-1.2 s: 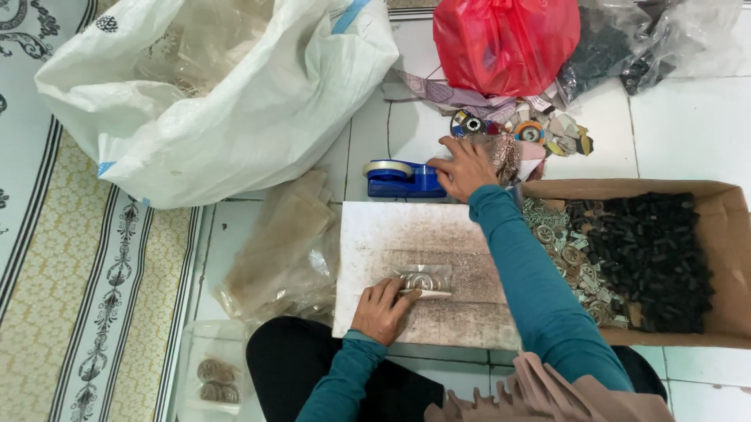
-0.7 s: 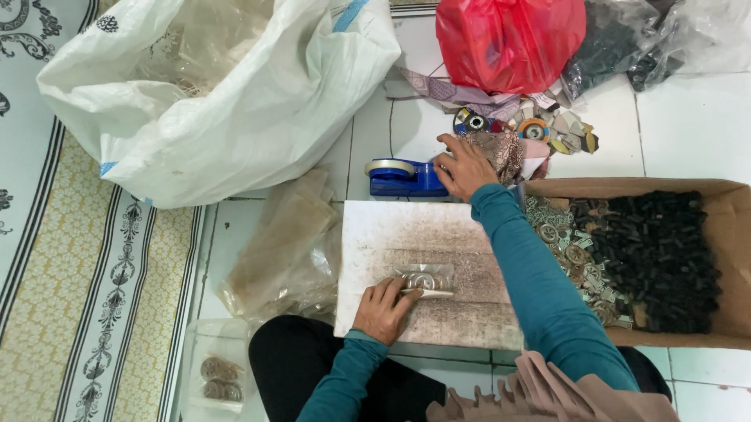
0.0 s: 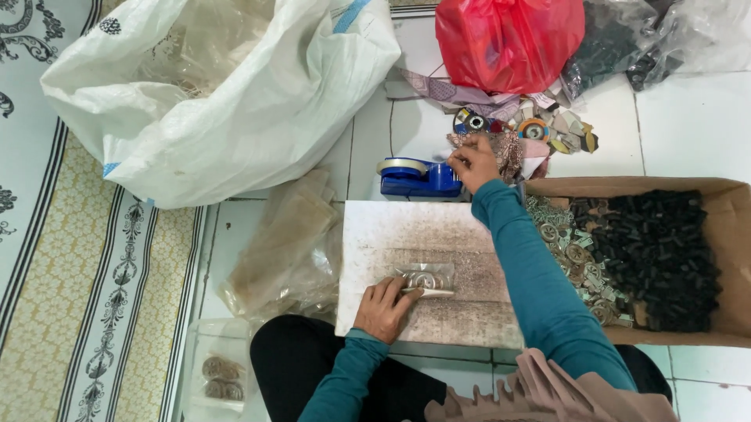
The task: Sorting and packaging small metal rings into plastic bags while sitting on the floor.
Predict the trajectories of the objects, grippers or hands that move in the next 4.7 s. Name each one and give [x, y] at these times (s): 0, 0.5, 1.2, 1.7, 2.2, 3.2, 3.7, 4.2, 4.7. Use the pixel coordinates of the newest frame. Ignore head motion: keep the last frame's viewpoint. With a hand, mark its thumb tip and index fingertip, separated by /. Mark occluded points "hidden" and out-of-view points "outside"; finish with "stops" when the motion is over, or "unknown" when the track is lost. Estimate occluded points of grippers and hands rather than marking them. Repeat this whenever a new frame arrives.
small clear plastic bag of metal rings: [426, 280] [425, 278] [425, 279] [424, 278] [422, 284] [413, 288] [411, 288] [416, 284] [422, 284]
left hand: [400, 299]/[418, 287] [402, 297]/[417, 287] [405, 297]/[418, 288] [407, 295]/[418, 291] [407, 294]/[415, 294] [418, 291]/[420, 289] stops
right hand: [448, 159]/[452, 159] [458, 159]/[461, 163] [462, 160]/[459, 163] [466, 163]/[468, 164] [508, 141]/[493, 159] [438, 286]/[443, 278] [438, 279]/[449, 273] [435, 283]/[440, 262] [435, 265]/[439, 238]

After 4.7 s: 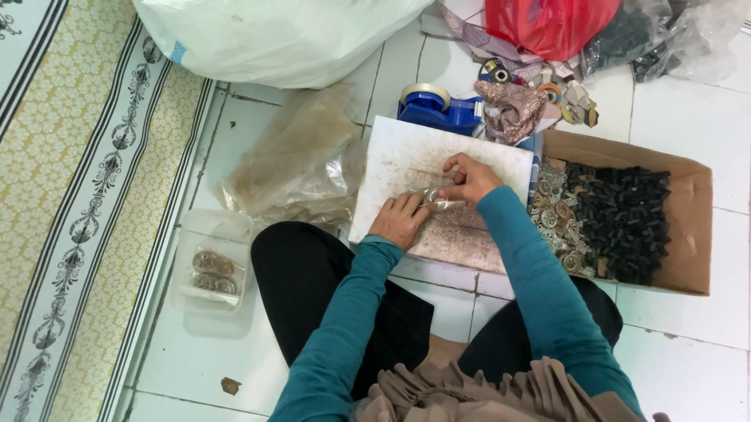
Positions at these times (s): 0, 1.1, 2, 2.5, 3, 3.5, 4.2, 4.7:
small clear plastic bag of metal rings: [439, 199] [405, 221] [232, 258] [232, 252] [238, 251] [233, 245] stops
left hand: [424, 213]/[428, 207] [391, 226]/[384, 211] [232, 245]/[210, 241] [230, 245]/[210, 235] [254, 251]/[234, 234] [328, 196]/[319, 173] [475, 196]/[477, 172] [464, 196]/[468, 171]
right hand: [439, 197]/[445, 173] [414, 224]/[423, 210] [260, 253]/[246, 251] [252, 252]/[246, 248] [261, 244]/[256, 247] [378, 224]/[363, 221] [513, 139]/[508, 135] [489, 125]/[495, 119]

